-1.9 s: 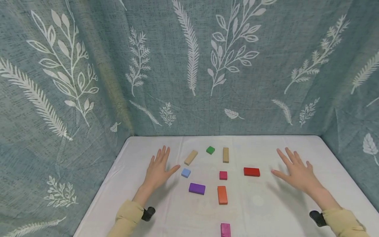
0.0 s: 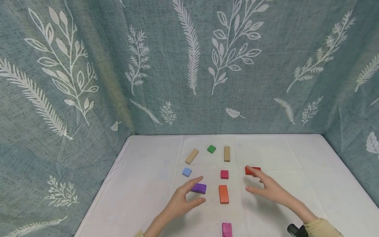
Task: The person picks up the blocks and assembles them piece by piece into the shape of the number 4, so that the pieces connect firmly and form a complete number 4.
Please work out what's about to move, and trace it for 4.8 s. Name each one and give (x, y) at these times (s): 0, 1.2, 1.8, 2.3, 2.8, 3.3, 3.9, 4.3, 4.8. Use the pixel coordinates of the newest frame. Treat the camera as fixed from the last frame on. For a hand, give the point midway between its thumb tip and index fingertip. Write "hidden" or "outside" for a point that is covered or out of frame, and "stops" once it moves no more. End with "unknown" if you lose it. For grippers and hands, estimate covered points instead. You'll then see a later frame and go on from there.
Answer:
left hand: (197, 185) (215, 219) (217, 226) (217, 228) (216, 225) (215, 225) stops
right hand: (237, 175) (220, 189) (218, 190) (217, 191) (216, 191) (215, 191) (215, 191) (215, 191) (216, 188)

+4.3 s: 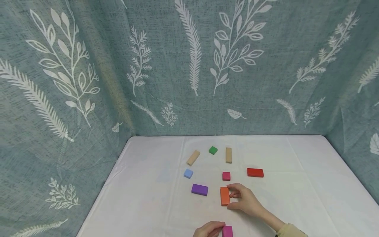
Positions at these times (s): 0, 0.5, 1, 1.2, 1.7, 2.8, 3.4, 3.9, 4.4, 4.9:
orange rectangular block: (225, 196) (225, 193) (226, 188) (226, 187) (227, 185) (227, 188) stops
right hand: (217, 193) (218, 190) (220, 185) (220, 184) (221, 182) (221, 185) stops

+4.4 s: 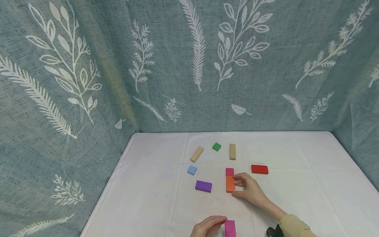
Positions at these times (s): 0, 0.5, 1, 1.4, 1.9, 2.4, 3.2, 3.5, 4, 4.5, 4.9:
magenta rectangular block: (230, 230) (230, 230) (231, 229) (231, 229) (231, 228) (231, 226) (232, 216) (232, 212) (231, 204) (231, 201) (231, 199)
left hand: (219, 222) (219, 222) (219, 221) (219, 219) (220, 220) (220, 219) (222, 212) (223, 207) (221, 199) (221, 196) (221, 195)
right hand: (223, 182) (223, 182) (224, 181) (224, 181) (226, 179) (229, 176) (244, 167) (249, 166) (256, 164) (265, 162) (266, 162)

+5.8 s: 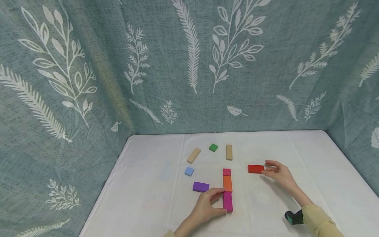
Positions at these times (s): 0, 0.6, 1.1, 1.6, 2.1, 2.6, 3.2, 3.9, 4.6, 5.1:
left hand: (218, 198) (218, 200) (218, 199) (219, 198) (218, 197) (219, 197) (219, 191) stops

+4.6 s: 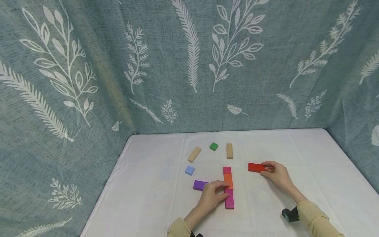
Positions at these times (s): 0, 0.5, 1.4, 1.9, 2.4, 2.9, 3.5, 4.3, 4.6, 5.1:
red rectangular block: (256, 167) (255, 166) (247, 164) (243, 163) (240, 169) stops
right hand: (252, 167) (251, 166) (244, 162) (239, 162) (236, 167) stops

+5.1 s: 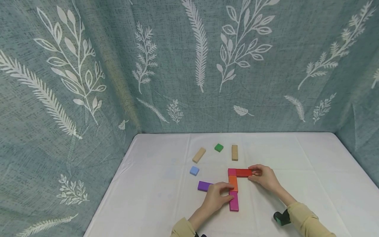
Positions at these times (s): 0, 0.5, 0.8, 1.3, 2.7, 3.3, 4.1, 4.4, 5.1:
right hand: (240, 171) (239, 171) (239, 171) (239, 171) (239, 145) (234, 141) (230, 148) (229, 149) (228, 151)

